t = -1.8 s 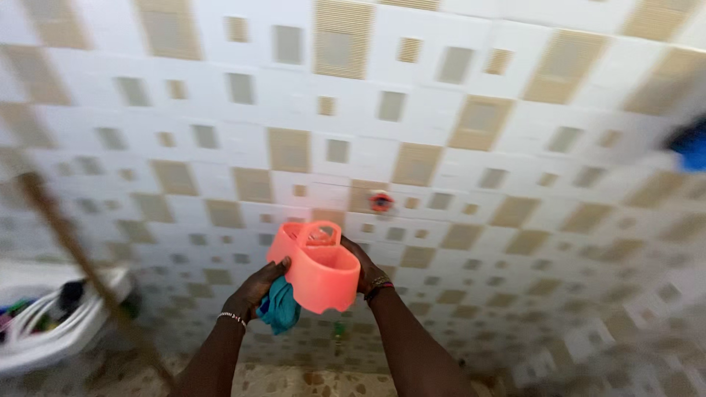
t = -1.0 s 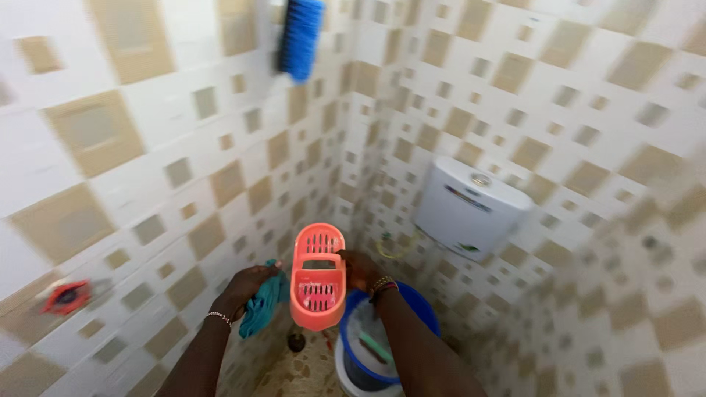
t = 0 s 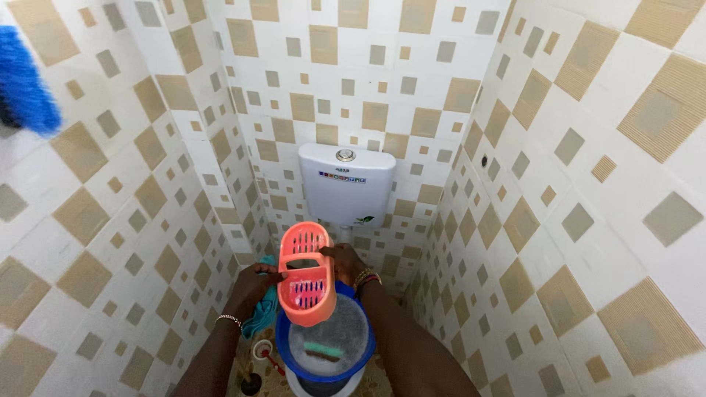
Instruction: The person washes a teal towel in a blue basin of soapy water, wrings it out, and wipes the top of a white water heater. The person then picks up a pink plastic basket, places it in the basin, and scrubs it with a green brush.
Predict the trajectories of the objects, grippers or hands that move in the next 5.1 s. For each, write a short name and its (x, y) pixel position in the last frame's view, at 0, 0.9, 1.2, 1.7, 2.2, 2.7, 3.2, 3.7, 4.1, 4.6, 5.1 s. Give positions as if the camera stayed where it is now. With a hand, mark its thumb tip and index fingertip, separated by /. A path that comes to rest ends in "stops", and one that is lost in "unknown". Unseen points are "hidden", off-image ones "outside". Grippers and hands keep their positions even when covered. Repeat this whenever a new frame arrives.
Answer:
pink plastic basket: (307, 273) (335, 247) (340, 234) (339, 262) (338, 276) (335, 298) (339, 320) (334, 321) (336, 319) (337, 322) (328, 344)
teal towel: (263, 305) (300, 267) (306, 247) (311, 248) (314, 263) (314, 288) (305, 308) (315, 317) (318, 308) (335, 295) (336, 295)
left hand: (284, 274)/(276, 276) (319, 245)/(315, 247) (324, 232)/(319, 229) (321, 245)/(304, 222) (320, 263)/(309, 247) (319, 289)/(307, 282) (309, 311)/(299, 301) (318, 327)/(313, 313) (320, 309)/(314, 304) (337, 297)/(330, 294) (336, 299)/(336, 291)
right hand: (321, 247)/(324, 252) (354, 224)/(340, 231) (350, 220)/(344, 224) (352, 250)/(351, 253) (348, 263)/(348, 266) (343, 287)/(342, 289) (349, 310)/(356, 313) (343, 312)/(346, 316) (339, 312)/(340, 315) (334, 309)/(336, 310) (329, 311)/(332, 311)

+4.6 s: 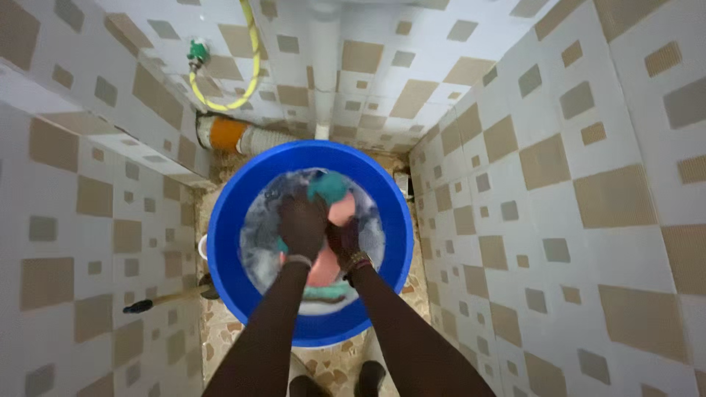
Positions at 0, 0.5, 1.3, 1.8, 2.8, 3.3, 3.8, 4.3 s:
pink plastic basket: (329, 237) (319, 274) (303, 245) (316, 245) (331, 259) (332, 243) (337, 235) (328, 234)
teal towel: (320, 196) (323, 196) (290, 194) (274, 208) (317, 221) (309, 229) (290, 226) (289, 230)
left hand: (324, 202)/(308, 194) (323, 203)/(319, 188) (293, 192)/(285, 188) (267, 216)/(261, 206) (338, 216)/(315, 206) (340, 223)/(334, 213) (314, 200)/(293, 199) (320, 218)/(297, 211)
right hand: (320, 218)/(323, 212) (309, 218)/(315, 210) (295, 229)/(312, 215) (323, 229)/(335, 223) (333, 233)/(337, 224) (349, 234)/(342, 224) (335, 232)/(327, 222) (325, 236)/(325, 220)

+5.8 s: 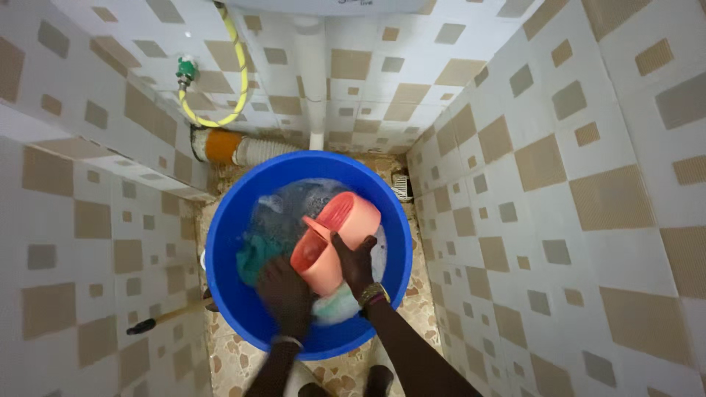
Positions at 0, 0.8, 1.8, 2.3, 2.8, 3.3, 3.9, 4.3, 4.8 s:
pink plastic basket: (334, 240) (346, 237) (341, 256) (342, 252) (330, 243) (322, 218) (291, 172) (301, 215) (294, 232)
green-bristled scrub brush: (334, 304) (311, 260) (291, 260) (314, 221) (311, 199) (287, 178) (259, 232) (192, 187) (213, 169)
left hand: (289, 273)/(282, 266) (319, 280)/(298, 285) (304, 269)/(274, 271) (318, 247)/(294, 239) (310, 212)/(307, 193) (295, 199)/(286, 174) (271, 229)/(253, 207) (248, 186)/(226, 155) (263, 190)/(258, 161)
right hand: (334, 237)/(359, 241) (360, 241)/(377, 226) (352, 261)/(373, 235) (353, 258)/(371, 233) (327, 252)/(343, 231) (327, 221)/(343, 198) (318, 179)/(327, 152) (328, 227)/(321, 184) (328, 242)/(315, 196)

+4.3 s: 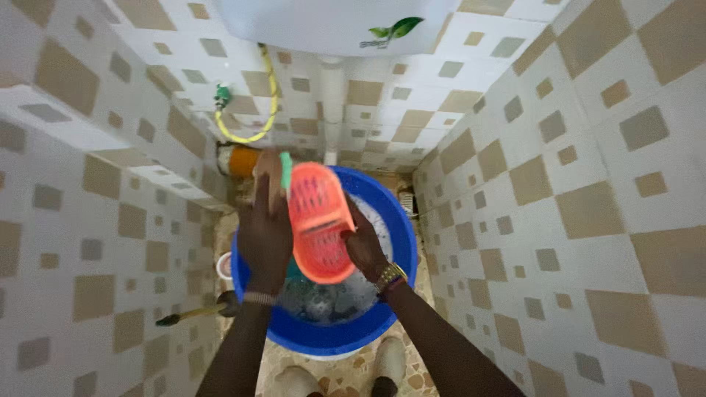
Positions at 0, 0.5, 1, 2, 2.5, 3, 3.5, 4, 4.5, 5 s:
pink plastic basket: (320, 223) (313, 238) (317, 254) (327, 238) (332, 237) (332, 224) (336, 218) (354, 228) (356, 222) (337, 245)
green-bristled scrub brush: (272, 182) (285, 172) (313, 195) (287, 190) (308, 185) (302, 201) (313, 190) (327, 228) (308, 207) (298, 181)
left hand: (282, 193)/(266, 168) (292, 198)/(290, 174) (304, 215)/(310, 187) (286, 213)/(288, 183) (305, 212)/(305, 200) (297, 223)/(307, 197) (309, 219)/(321, 191) (326, 237)/(343, 208) (307, 210)/(312, 183) (300, 206)/(304, 175)
right hand: (344, 234)/(339, 196) (343, 247)/(333, 207) (337, 255)/(331, 216) (350, 255)/(349, 217) (349, 253)/(351, 216) (360, 232)/(354, 195) (359, 237)/(359, 202) (375, 246)/(377, 212) (390, 222)/(372, 227) (365, 247)/(353, 243)

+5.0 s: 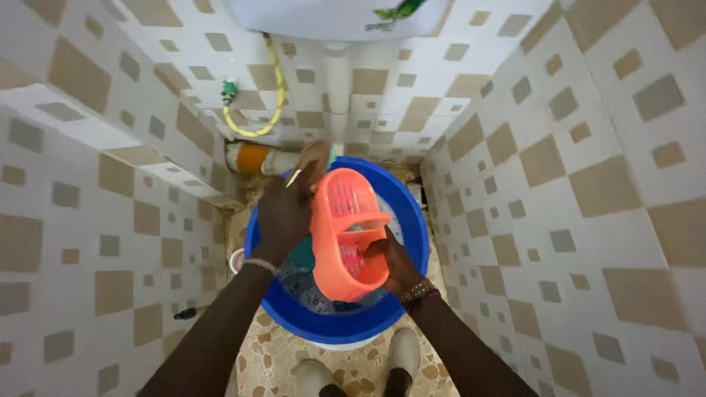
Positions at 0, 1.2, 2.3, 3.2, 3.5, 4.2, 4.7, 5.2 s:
pink plastic basket: (349, 234) (371, 199) (368, 191) (344, 185) (370, 195) (369, 187) (368, 188) (367, 201)
green-bristled scrub brush: (309, 169) (324, 229) (351, 244) (312, 216) (349, 249) (356, 245) (364, 214) (338, 225)
left hand: (311, 194)/(314, 163) (335, 255)/(330, 219) (350, 226)/(345, 223) (328, 236)/(323, 224) (340, 246)/(341, 244) (366, 222)/(365, 212) (364, 213)/(353, 195) (351, 239)/(339, 219)
right hand: (376, 235)/(364, 232) (390, 207)/(387, 195) (368, 210)/(360, 202) (339, 215)/(342, 198) (369, 213)/(363, 205) (372, 197)/(368, 193) (377, 197)/(358, 200) (368, 210)/(365, 206)

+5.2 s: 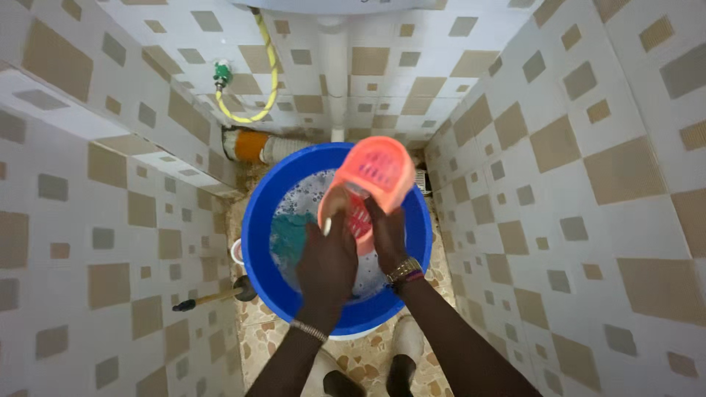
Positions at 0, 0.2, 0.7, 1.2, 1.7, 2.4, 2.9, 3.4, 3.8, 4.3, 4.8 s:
pink plastic basket: (365, 191) (378, 195) (379, 214) (369, 208) (332, 211) (361, 219) (348, 200) (341, 210) (355, 213) (358, 212) (361, 225)
green-bristled scrub brush: (334, 216) (323, 250) (325, 240) (357, 282) (338, 275) (326, 256) (381, 223) (368, 224) (317, 231) (331, 237) (334, 221)
left hand: (348, 231)/(336, 210) (330, 251)/(308, 244) (330, 264)/(317, 254) (358, 284)/(350, 264) (344, 270)/(344, 242) (322, 269)/(308, 269) (379, 247)/(354, 213) (361, 259)/(361, 221) (329, 251)/(309, 224) (339, 241)/(328, 230) (315, 236)/(323, 204)
right hand: (367, 200)/(364, 196) (368, 219)/(372, 209) (373, 235)/(397, 216) (364, 233)/(382, 212) (338, 238)/(357, 208) (359, 261)/(373, 251) (371, 233)/(389, 203) (375, 241)/(385, 203) (373, 229)/(385, 194) (379, 233)/(392, 213) (386, 242)/(385, 218)

